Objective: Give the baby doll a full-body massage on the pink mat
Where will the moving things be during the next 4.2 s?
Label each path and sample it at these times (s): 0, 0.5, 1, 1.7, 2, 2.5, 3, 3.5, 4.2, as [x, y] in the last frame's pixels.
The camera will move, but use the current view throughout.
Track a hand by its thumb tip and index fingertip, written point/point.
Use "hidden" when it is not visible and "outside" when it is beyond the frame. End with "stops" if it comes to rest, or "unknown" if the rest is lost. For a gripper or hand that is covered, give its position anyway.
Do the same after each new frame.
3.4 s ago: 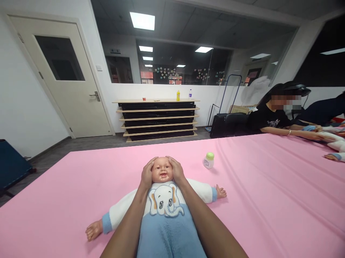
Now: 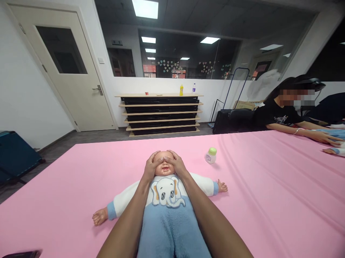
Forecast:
left hand: [161, 158]/[161, 152] [159, 156]/[160, 152] [157, 155]/[160, 152] [154, 159]/[154, 155] [164, 172]/[156, 157] [164, 173]/[156, 156] unknown

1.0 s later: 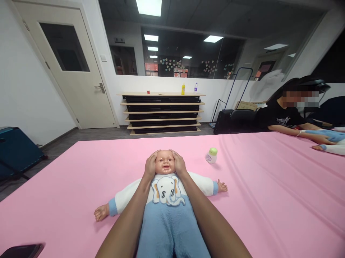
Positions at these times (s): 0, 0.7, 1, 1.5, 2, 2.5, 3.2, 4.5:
left hand: [158, 154]/[161, 151] [155, 158]/[155, 154] [164, 170]/[157, 156] [165, 171]/[157, 155] unknown
right hand: [174, 152]/[170, 150] [165, 171]/[175, 153] [167, 172]/[175, 154] [169, 171]/[173, 154] stops

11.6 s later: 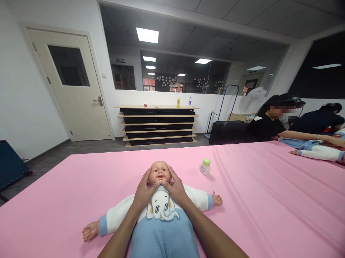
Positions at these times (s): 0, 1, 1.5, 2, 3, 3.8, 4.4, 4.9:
left hand: [159, 182]/[152, 168] [157, 180]/[152, 167] [150, 176]/[151, 168] [155, 179]/[152, 167] stops
right hand: [163, 182]/[169, 166] [165, 180]/[169, 166] [168, 176]/[169, 166] [164, 180]/[168, 166] [166, 178]/[168, 166] [164, 180]/[168, 166] stops

